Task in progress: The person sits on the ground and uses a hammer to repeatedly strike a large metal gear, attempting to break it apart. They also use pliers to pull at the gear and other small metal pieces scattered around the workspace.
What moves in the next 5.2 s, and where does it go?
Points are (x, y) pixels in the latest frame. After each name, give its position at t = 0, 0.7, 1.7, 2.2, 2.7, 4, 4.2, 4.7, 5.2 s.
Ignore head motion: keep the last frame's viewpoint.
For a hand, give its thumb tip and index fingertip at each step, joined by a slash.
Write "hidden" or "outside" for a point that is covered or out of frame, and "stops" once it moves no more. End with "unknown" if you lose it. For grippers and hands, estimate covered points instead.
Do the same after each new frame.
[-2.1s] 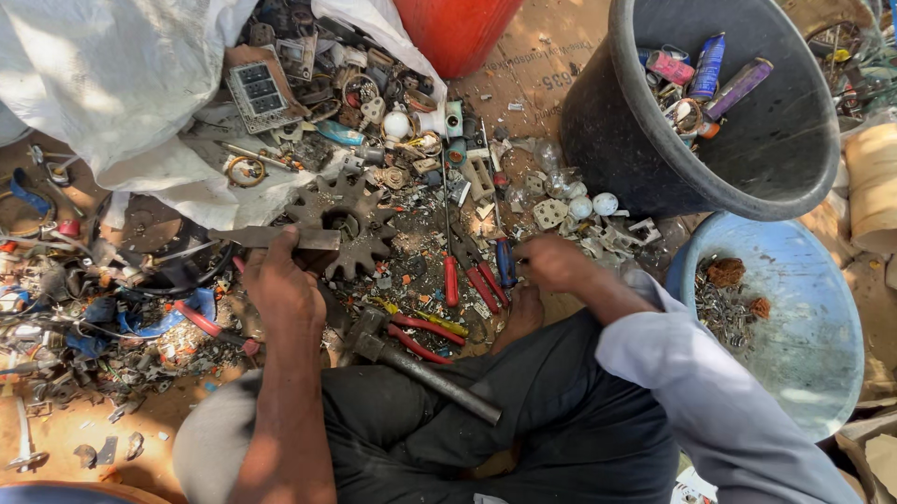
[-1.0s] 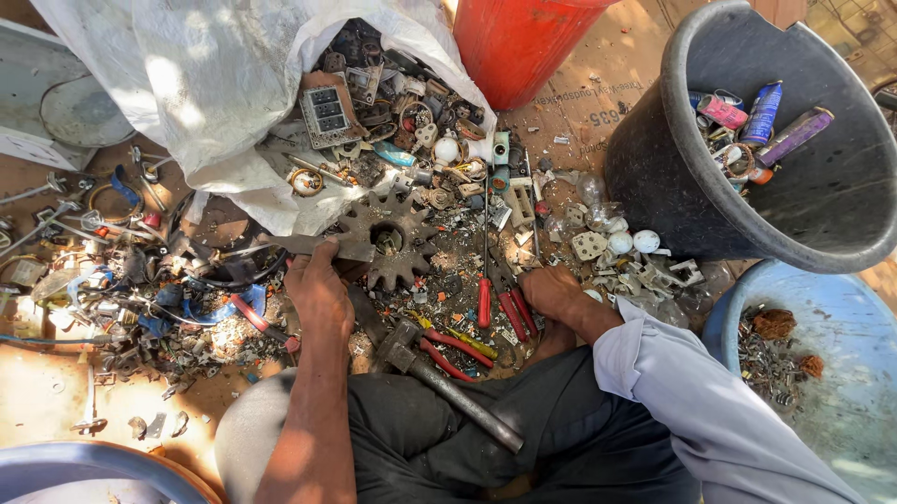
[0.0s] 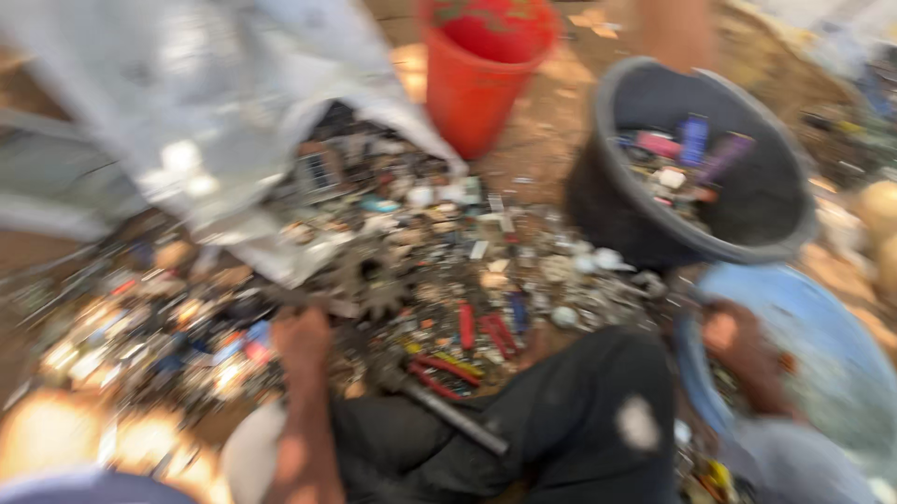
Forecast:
flat metal file: (308, 301) (264, 304) (249, 293) (79, 356) (93, 335) (168, 306) (174, 303) (181, 304) (181, 300)
left hand: (319, 310)/(316, 307) (272, 319)/(269, 328) (247, 303)/(255, 309) (109, 359)/(131, 354) (108, 344)/(133, 335) (165, 310)/(199, 323) (185, 310)/(203, 319) (190, 309)/(205, 318) (195, 307)/(209, 317)
right hand: (685, 313)/(694, 303) (358, 324)/(336, 302) (353, 350)/(347, 335) (229, 309)/(221, 297) (213, 299)/(198, 278) (454, 341)/(441, 328) (462, 338)/(450, 330) (455, 330)/(432, 326) (441, 336)/(428, 314)

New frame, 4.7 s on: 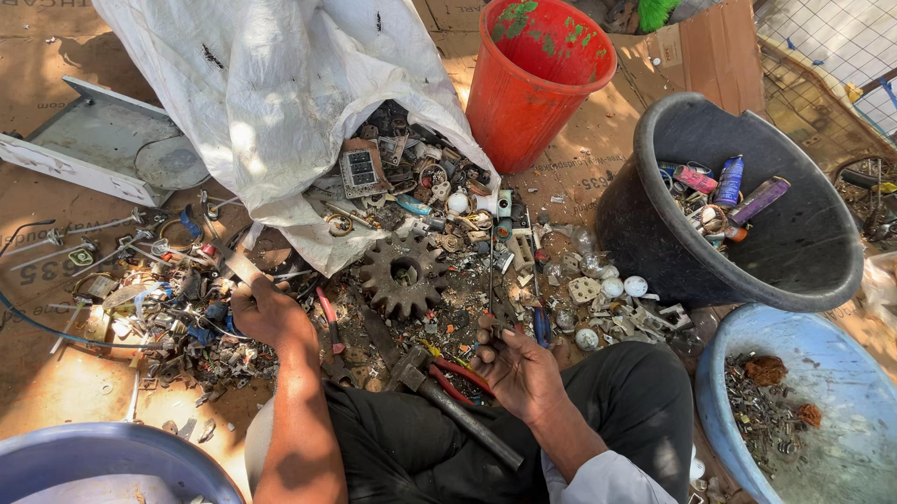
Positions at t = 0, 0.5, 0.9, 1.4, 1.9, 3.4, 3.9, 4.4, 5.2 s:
flat metal file: (245, 270) (246, 266) (240, 267) (233, 264) (239, 263) (246, 260) (253, 257) stops
small metal part: hidden hidden hidden hidden hidden (427, 318) (448, 324) stops
left hand: (253, 276)/(264, 287) (257, 275)/(269, 286) (253, 277)/(262, 281) (242, 269)/(260, 276) (251, 270)/(266, 274) (258, 266)/(278, 278) (261, 260)/(283, 278) (259, 262)/(286, 279) (257, 255)/(290, 277)
right hand: (506, 331)/(484, 324) (493, 334)/(481, 311) (469, 323)/(458, 318) (408, 311)/(398, 308) (410, 309)/(398, 307) (439, 319)/(435, 307) (462, 310)/(449, 317) (461, 328)/(446, 318) (464, 329)/(453, 317)

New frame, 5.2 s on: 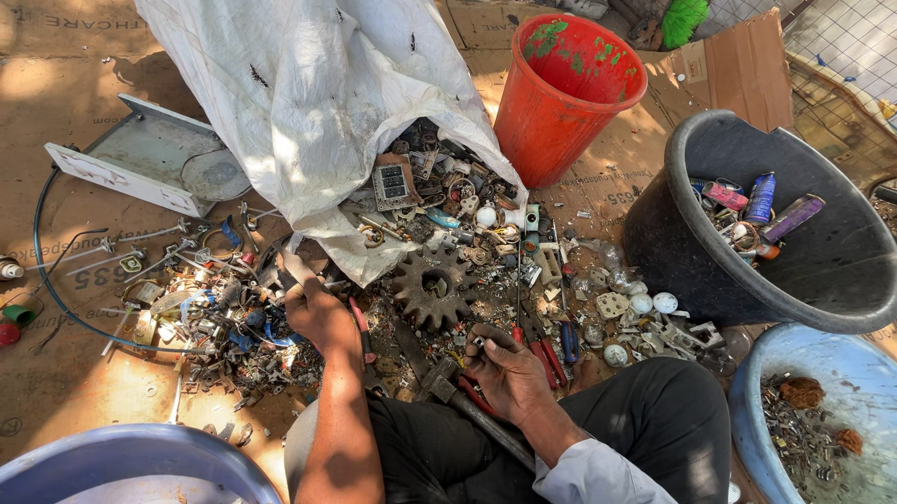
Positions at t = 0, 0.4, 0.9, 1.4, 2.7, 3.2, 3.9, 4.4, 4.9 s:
flat metal file: (299, 269) (265, 276) (151, 348) (170, 349) (149, 361) (122, 381) (504, 369) (497, 374) (491, 360)
large metal gear: (433, 286) (433, 286) (433, 286) (433, 286) (433, 286) (433, 286) (433, 286) (426, 291) (415, 290)
left hand: (298, 267)/(328, 289) (277, 286)/(286, 291) (181, 346)/(190, 338) (195, 349)/(204, 339) (154, 363)/(169, 348) (137, 382)/(141, 370) (470, 357)/(466, 351) (397, 293)/(392, 290) (387, 280)/(378, 279)
right hand: (492, 343)/(481, 331) (461, 380)/(476, 375) (436, 348)/(429, 340) (461, 369)/(462, 358) (345, 355)/(344, 347) (369, 372)/(375, 364) (504, 347)/(504, 355) (492, 351)/(503, 342) (423, 285)/(427, 287)

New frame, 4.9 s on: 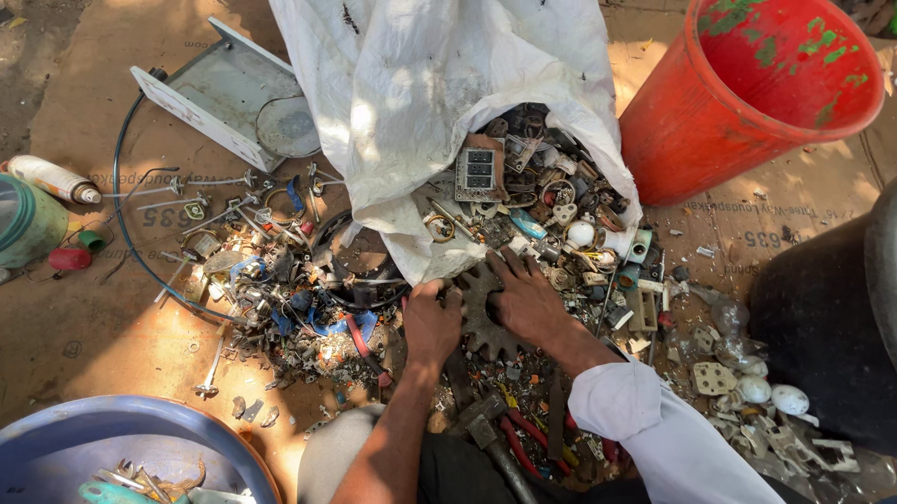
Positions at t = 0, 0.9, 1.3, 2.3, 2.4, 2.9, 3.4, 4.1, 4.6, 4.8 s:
steel hammer: (502, 459) (502, 459) (502, 459) (502, 459) (509, 462) (513, 452) (553, 355) (526, 356) (528, 355) (541, 352)
left hand: (457, 290)/(448, 284) (457, 287)/(450, 283) (479, 299)/(482, 290) (477, 328)/(476, 327) (471, 338)/(469, 337) (466, 344)/(472, 325) (473, 334)/(472, 326) (465, 336)/(472, 319) (466, 338)/(468, 315) (473, 337)/(470, 320)
right hand: (497, 305)/(500, 307) (489, 298)/(498, 300) (522, 305)/(519, 296) (529, 379)/(529, 365) (511, 431)/(515, 417) (503, 466)/(513, 434) (541, 377)/(560, 334) (518, 378)/(523, 334) (516, 372)/(527, 329) (527, 363)/(548, 322)

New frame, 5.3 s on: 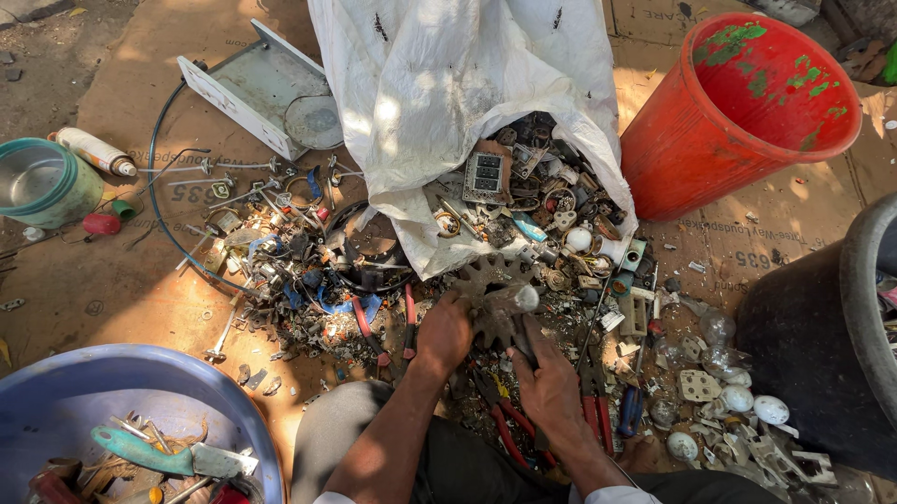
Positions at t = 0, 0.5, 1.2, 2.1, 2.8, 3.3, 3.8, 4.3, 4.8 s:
steel hammer: (521, 339) (512, 335) (521, 334) (529, 338) (537, 334) (516, 333) (521, 331) (514, 332) (510, 398)
left hand: (467, 313)/(467, 305) (467, 321)/(471, 301) (469, 328)/(473, 303) (440, 292)/(439, 284) (471, 321)/(478, 310) (464, 316)/(469, 302) (462, 308)/(470, 290) (459, 312)/(467, 298) (475, 311)/(482, 319)
right hand: (511, 349)/(530, 314) (503, 347)/(517, 310) (509, 344)/(526, 309) (518, 349)/(536, 310) (523, 340)/(547, 309) (507, 345)/(522, 309) (510, 342)/(528, 308) (502, 343)/(519, 307) (498, 404)/(516, 369)

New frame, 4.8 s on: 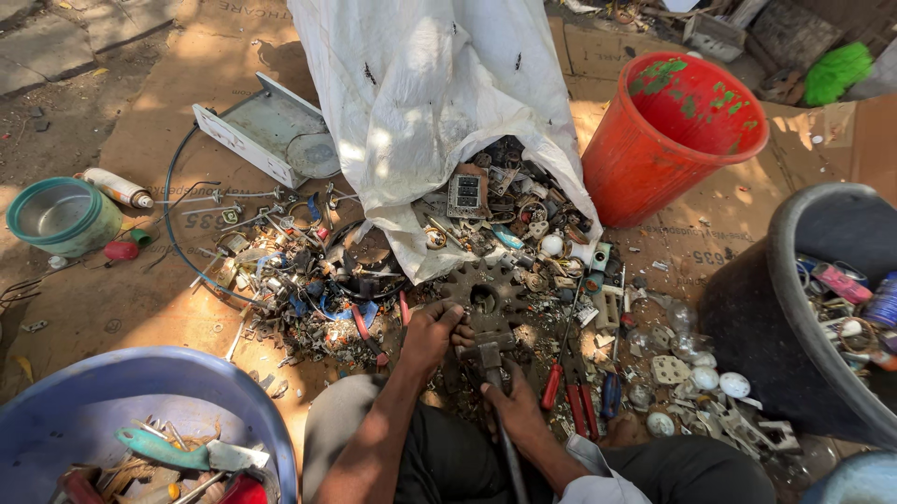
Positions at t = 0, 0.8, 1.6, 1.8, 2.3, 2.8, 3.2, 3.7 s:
steel hammer: (496, 388) (509, 432) stops
small metal part: (464, 325) (523, 433) (500, 419) hidden hidden hidden hidden hidden
left hand: (459, 306)/(466, 313) (514, 424)/(516, 431) (508, 425)/(505, 389) (491, 408)/(480, 374) (475, 309)/(471, 298) (439, 310)/(426, 290) (522, 314)/(530, 295) (480, 320)/(484, 304)
right hand: (484, 389)/(500, 359) (535, 443)/(536, 431) (513, 439)/(517, 417) (568, 437)/(563, 421) outside (722, 398)/(728, 375) (576, 322)/(576, 310) (551, 338)/(553, 324)

